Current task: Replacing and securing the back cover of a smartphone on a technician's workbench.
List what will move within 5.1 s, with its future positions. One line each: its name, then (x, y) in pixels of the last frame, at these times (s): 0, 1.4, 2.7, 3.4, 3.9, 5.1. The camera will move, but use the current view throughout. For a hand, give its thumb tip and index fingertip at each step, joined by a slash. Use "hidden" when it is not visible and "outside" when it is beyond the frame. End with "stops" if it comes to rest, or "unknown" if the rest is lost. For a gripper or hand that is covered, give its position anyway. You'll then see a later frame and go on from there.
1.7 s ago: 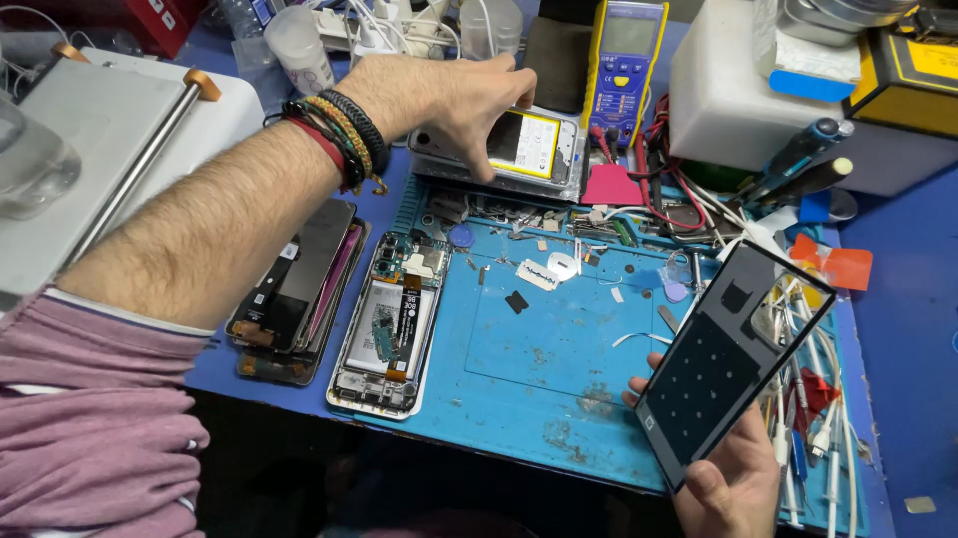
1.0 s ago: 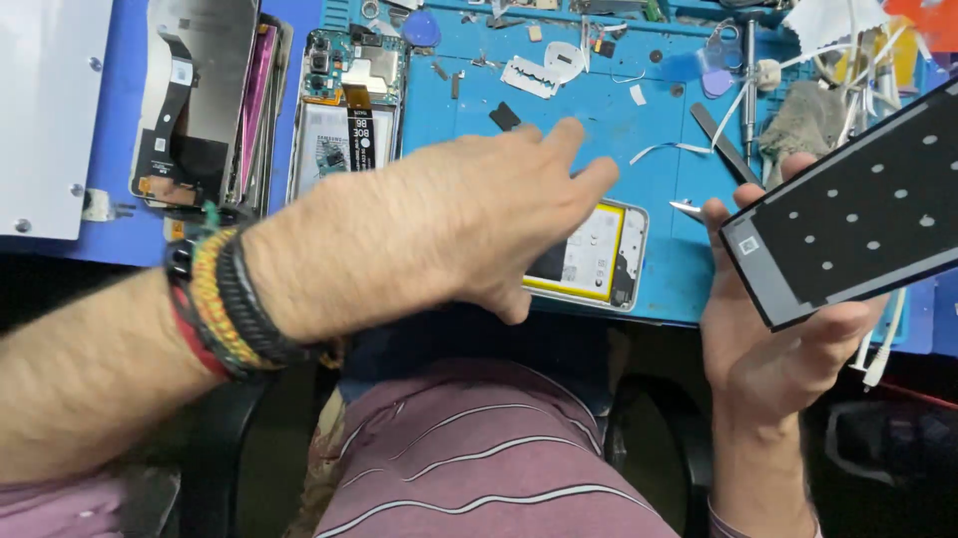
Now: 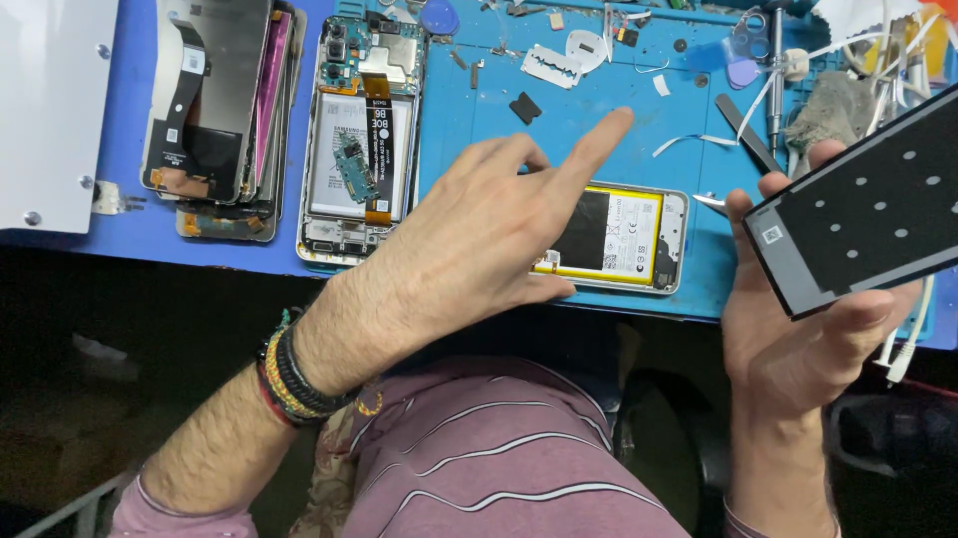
white Motorola phone back cover: (871, 202) (602, 247) (611, 250) stops
left hand: (555, 279)/(620, 112) (460, 307)/(462, 271) (458, 309)/(461, 277) (458, 309)/(462, 279) (479, 308)/(476, 269) (481, 290)/(487, 282)
right hand: (861, 307)/(901, 167) (677, 320)/(639, 240) (682, 323)/(645, 240) (683, 330)/(645, 247) stops

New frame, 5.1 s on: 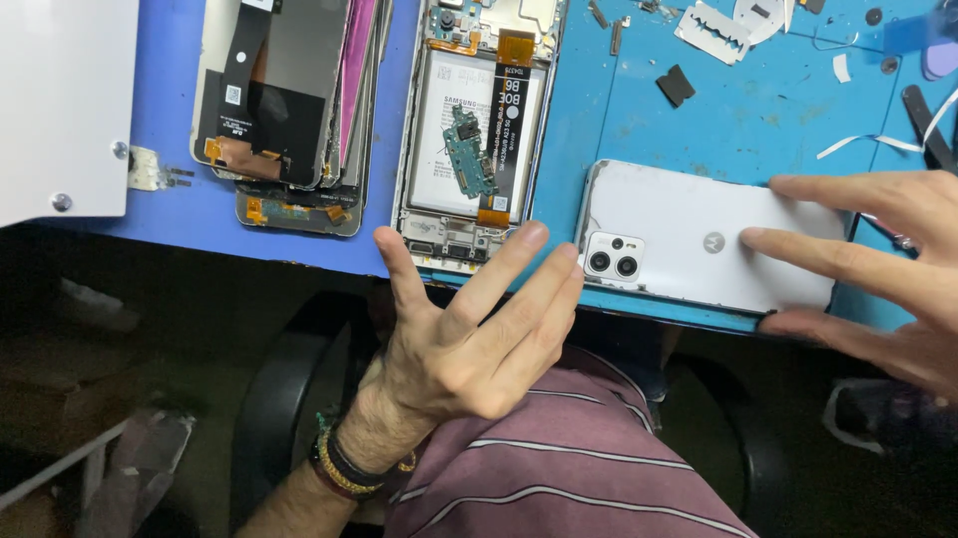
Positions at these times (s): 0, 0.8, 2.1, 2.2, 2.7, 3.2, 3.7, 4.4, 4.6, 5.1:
white Motorola phone back cover: (711, 239) (712, 244) (708, 251) (708, 252) (711, 254) (710, 255) (712, 255) (714, 258) (719, 258) (711, 258)
left hand: (570, 276)/(581, 269) (577, 276)/(582, 262) (595, 284)/(583, 255) (594, 265)/(583, 228) (620, 287)/(620, 163) (611, 291)/(603, 174) (623, 293)/(611, 169) (644, 299)/(612, 151) (642, 263)/(641, 159) (656, 311)/(653, 182)
right hand: (788, 332)/(759, 243) (787, 333)/(754, 245) (784, 339)/(750, 250) (783, 340)/(749, 252) (782, 340)/(743, 255) (777, 345)/(743, 258) stops

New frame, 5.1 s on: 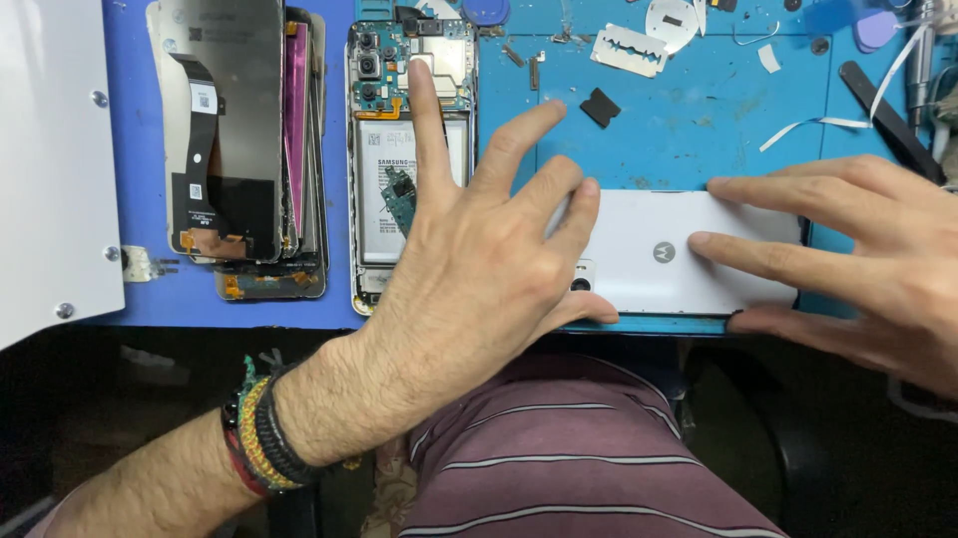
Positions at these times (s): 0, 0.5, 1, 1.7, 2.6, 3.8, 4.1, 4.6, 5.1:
white Motorola phone back cover: (666, 251) (666, 251) (667, 250) (658, 251) (657, 245) (727, 252) (741, 249) (734, 250) (722, 246)
left hand: (614, 315)/(582, 189) (657, 303)/(618, 199) (669, 303)/(637, 187) (549, 306)/(525, 180) (620, 302)/(605, 188) (725, 311)/(713, 187) (727, 297)/(709, 193) (724, 298)/(694, 239) (705, 280)/(704, 206)
right hand: (759, 326)/(706, 249) (759, 325)/(703, 247) (749, 314)/(686, 255) (745, 321)/(681, 261) (741, 313)/(677, 248) (753, 314)/(704, 198) (762, 311)/(738, 168) (761, 305)/(732, 195) (757, 315)/(741, 187)

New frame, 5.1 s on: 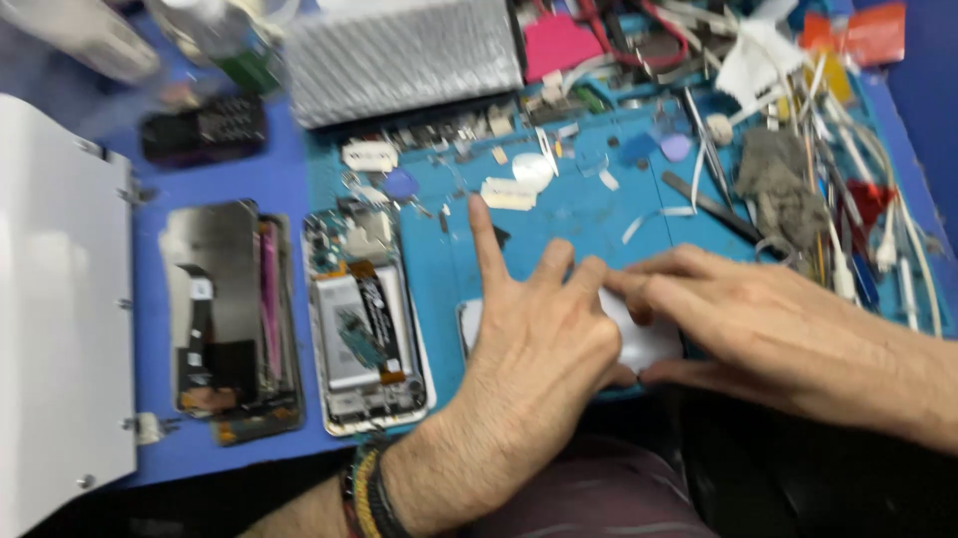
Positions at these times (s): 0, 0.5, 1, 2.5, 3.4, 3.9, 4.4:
white Motorola phone back cover: (621, 332) (624, 363) (625, 362) (647, 353) (644, 347) (650, 349) (575, 360)
left hand: (623, 359)/(601, 305) (633, 404)/(589, 345) (642, 406)/(594, 335) (667, 396)/(645, 293) (659, 394)/(640, 290) (657, 389)/(630, 299) (650, 369)/(621, 302)
right hand: (660, 379)/(614, 290) (681, 411)/(670, 323) (707, 412)/(728, 315) (711, 362)/(722, 328) (712, 394)/(713, 373) (711, 409)/(705, 395) (724, 438)/(707, 404)

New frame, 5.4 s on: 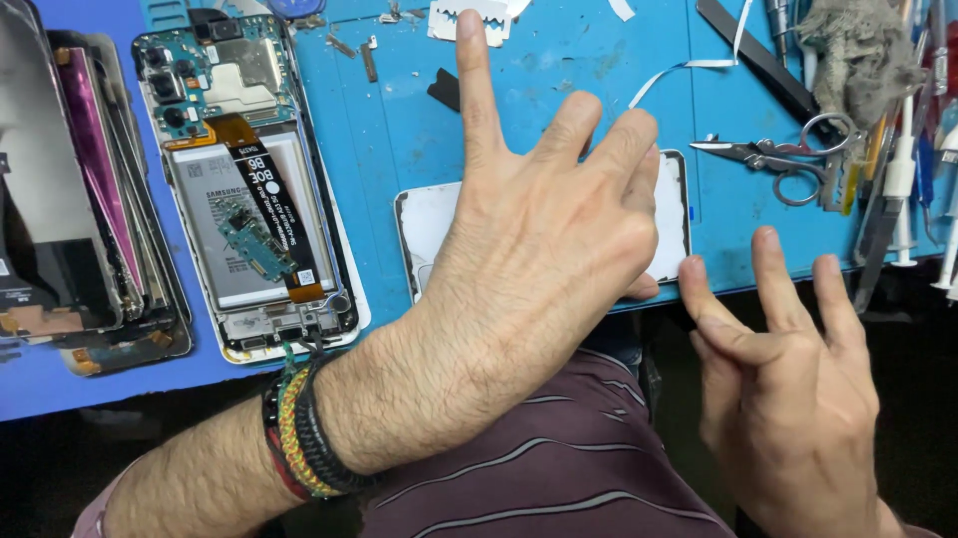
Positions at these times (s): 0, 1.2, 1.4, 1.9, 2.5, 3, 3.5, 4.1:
white Motorola phone back cover: (546, 239) (555, 237) (552, 234) (556, 230) (616, 228) (544, 222) (525, 223) (500, 243)
left hand: (650, 256)/(630, 156) (648, 242)/(626, 179) (653, 266)/(630, 161) (655, 274)/(635, 144) (632, 281)/(599, 154) (462, 291)/(419, 185) (422, 298)/(377, 204) (424, 298)/(398, 253)
right hand: (700, 321)/(721, 316) (704, 333)/(711, 324) (710, 263)/(736, 192) (707, 278)/(752, 80) (686, 282)/(693, 27) (694, 252)/(671, 50) (651, 267)/(607, 86) (457, 329)/(403, 138)

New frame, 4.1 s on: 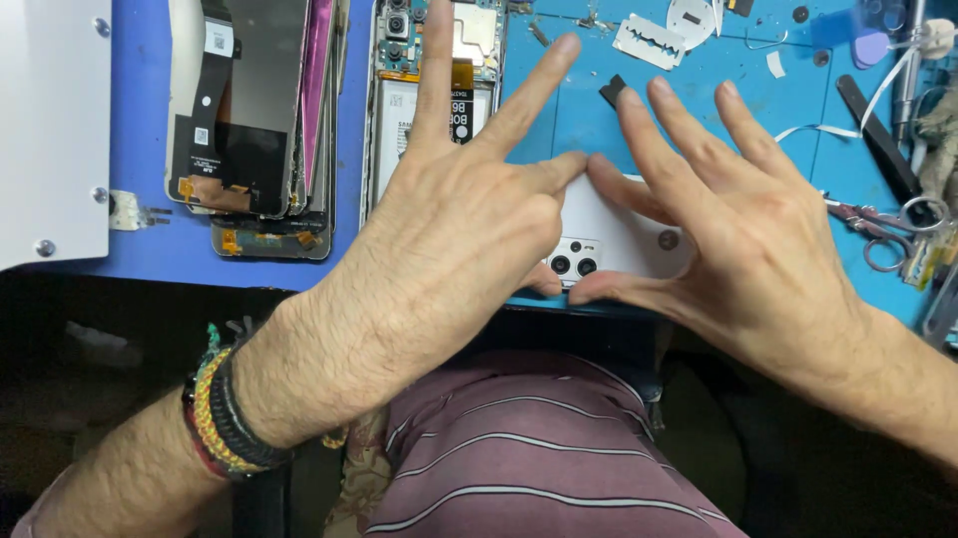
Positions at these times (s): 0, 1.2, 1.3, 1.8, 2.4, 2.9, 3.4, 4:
left hand: (550, 271)/(541, 223) (533, 282)/(533, 233) (537, 287)/(522, 251) (537, 282)/(529, 208) (532, 269)/(524, 239) (535, 272)/(529, 232) (538, 285)/(530, 233) (532, 287)/(514, 234)
right hand: (582, 306)/(622, 117) (754, 323)/(803, 175) (746, 327)/(774, 182) (698, 316)/(705, 174) (628, 312)/(645, 156) (580, 312)/(601, 140) (722, 324)/(752, 167) (766, 323)/(787, 187)

